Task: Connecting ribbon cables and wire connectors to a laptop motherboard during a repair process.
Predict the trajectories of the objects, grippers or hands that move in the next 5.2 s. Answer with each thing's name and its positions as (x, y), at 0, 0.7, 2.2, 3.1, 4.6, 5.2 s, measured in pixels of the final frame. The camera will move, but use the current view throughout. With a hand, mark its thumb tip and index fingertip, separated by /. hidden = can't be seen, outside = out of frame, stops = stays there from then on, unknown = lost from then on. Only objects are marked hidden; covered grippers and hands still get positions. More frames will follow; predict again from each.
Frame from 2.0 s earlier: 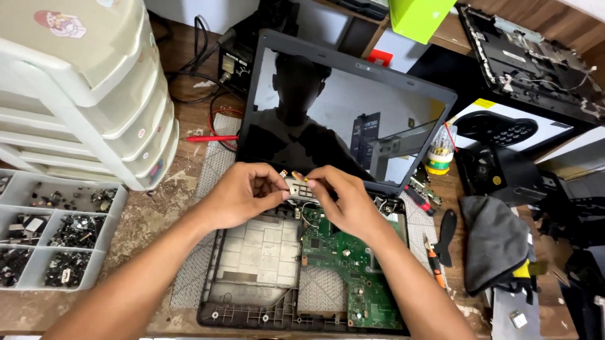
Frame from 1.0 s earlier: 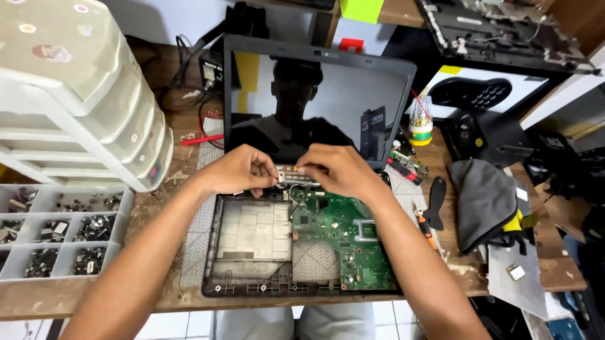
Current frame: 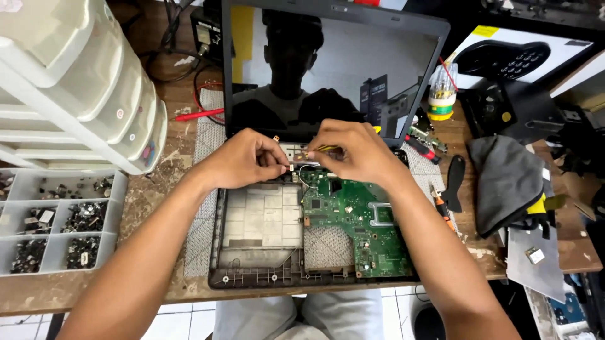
black laptop screen lid: (327, 70) (327, 70) (327, 70) (327, 70) (329, 71) (335, 82)
wire cable with white connector: (292, 169) (294, 171) (291, 172) (291, 170) (293, 179) (294, 181)
left hand: (282, 171)/(288, 168) (284, 171)/(290, 169) (283, 170)/(288, 166) (281, 170)/(287, 166) (292, 186)/(289, 184) (292, 187)/(288, 186)
right hand: (312, 156)/(313, 154) (304, 165)/(299, 166) (311, 151)/(308, 150) (308, 161)/(307, 161) (354, 31)/outside (379, 54)/(387, 27)

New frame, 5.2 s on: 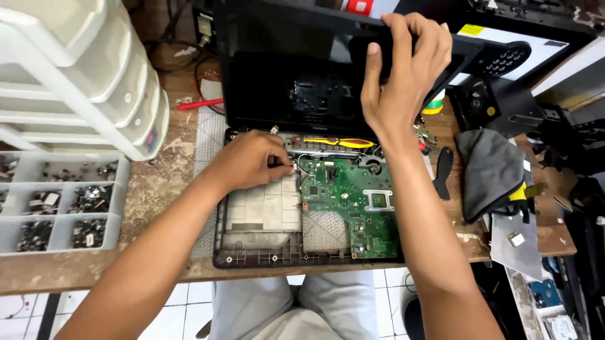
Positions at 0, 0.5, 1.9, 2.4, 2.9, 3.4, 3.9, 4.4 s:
yellow-handled brush: (334, 142) (334, 142) (324, 144) (325, 150) (323, 151) (325, 149) (336, 156) (336, 156)
left hand: (293, 172)/(288, 172) (294, 172)/(292, 168) (285, 164)/(291, 163) (282, 162)/(289, 162) (283, 164)/(290, 163) (283, 164)/(291, 163) (283, 163)/(289, 162) (283, 161)/(288, 159)
right hand: (378, 43)/(386, 19) (362, 63)/(376, 25) (318, 147)/(306, 144) (315, 152)/(304, 149) (313, 151)/(302, 147) (316, 150)/(307, 146) (379, 130)/(374, 124) (489, 139)/(471, 134)

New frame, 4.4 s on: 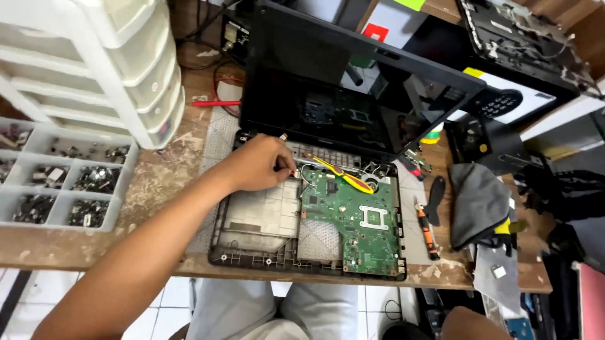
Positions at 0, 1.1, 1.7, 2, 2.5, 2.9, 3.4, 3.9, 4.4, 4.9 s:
yellow-handled brush: (340, 174) (340, 174) (328, 167) (285, 154) (273, 153) (272, 157) (275, 159) (278, 173) (279, 173) (283, 153)
left hand: (287, 173)/(292, 173) (286, 174)/(292, 174) (248, 143)/(246, 148) (226, 148)/(222, 153) (232, 150)/(230, 152) (236, 161)/(232, 151) (236, 162)/(232, 138) (236, 156)/(234, 134) (243, 165)/(237, 135) (246, 161)/(239, 135)
right hand: (480, 178)/(464, 171) outside/(496, 275) (330, 171)/(330, 171) (288, 157)/(286, 158) (278, 156)/(276, 161) (279, 163)/(276, 169) (283, 163)/(279, 167) (274, 175)/(266, 176) (277, 173)/(270, 176) (282, 156)/(271, 153)

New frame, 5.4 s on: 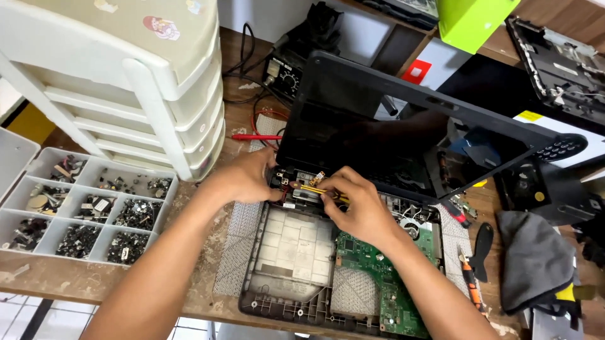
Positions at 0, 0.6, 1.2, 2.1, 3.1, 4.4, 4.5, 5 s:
yellow-handled brush: (322, 192) (309, 192) (296, 199) (306, 203) (328, 192) (341, 203) (339, 204) (349, 197)
left hand: (280, 194)/(275, 169) (287, 195)/(284, 167) (291, 200)/(281, 172) (270, 189)/(275, 166) (295, 169)/(281, 178) (295, 202)/(302, 209) (295, 202)/(302, 209) (316, 213)/(324, 212)
right hand: (326, 196)/(317, 188) (315, 198)/(309, 194) (304, 213)/(299, 212) (313, 206)/(310, 206) (332, 201)/(327, 198) (331, 213)/(328, 211) (329, 214)/(326, 213) (337, 207)/(335, 204)

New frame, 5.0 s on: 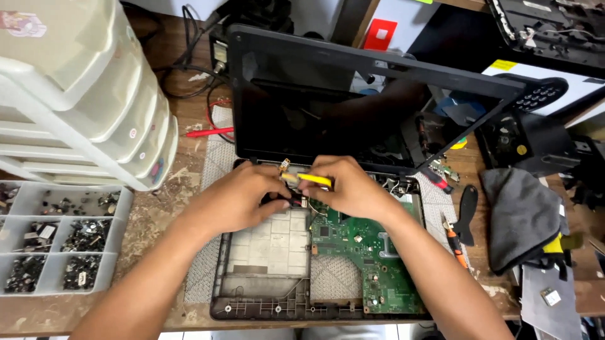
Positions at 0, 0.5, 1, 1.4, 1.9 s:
left hand: (282, 202)/(291, 200) (296, 203)/(295, 204) stops
right hand: (306, 193)/(302, 189) (312, 189)/(312, 185) (318, 194)/(319, 192) (318, 196)/(320, 194) (309, 187)/(321, 191)

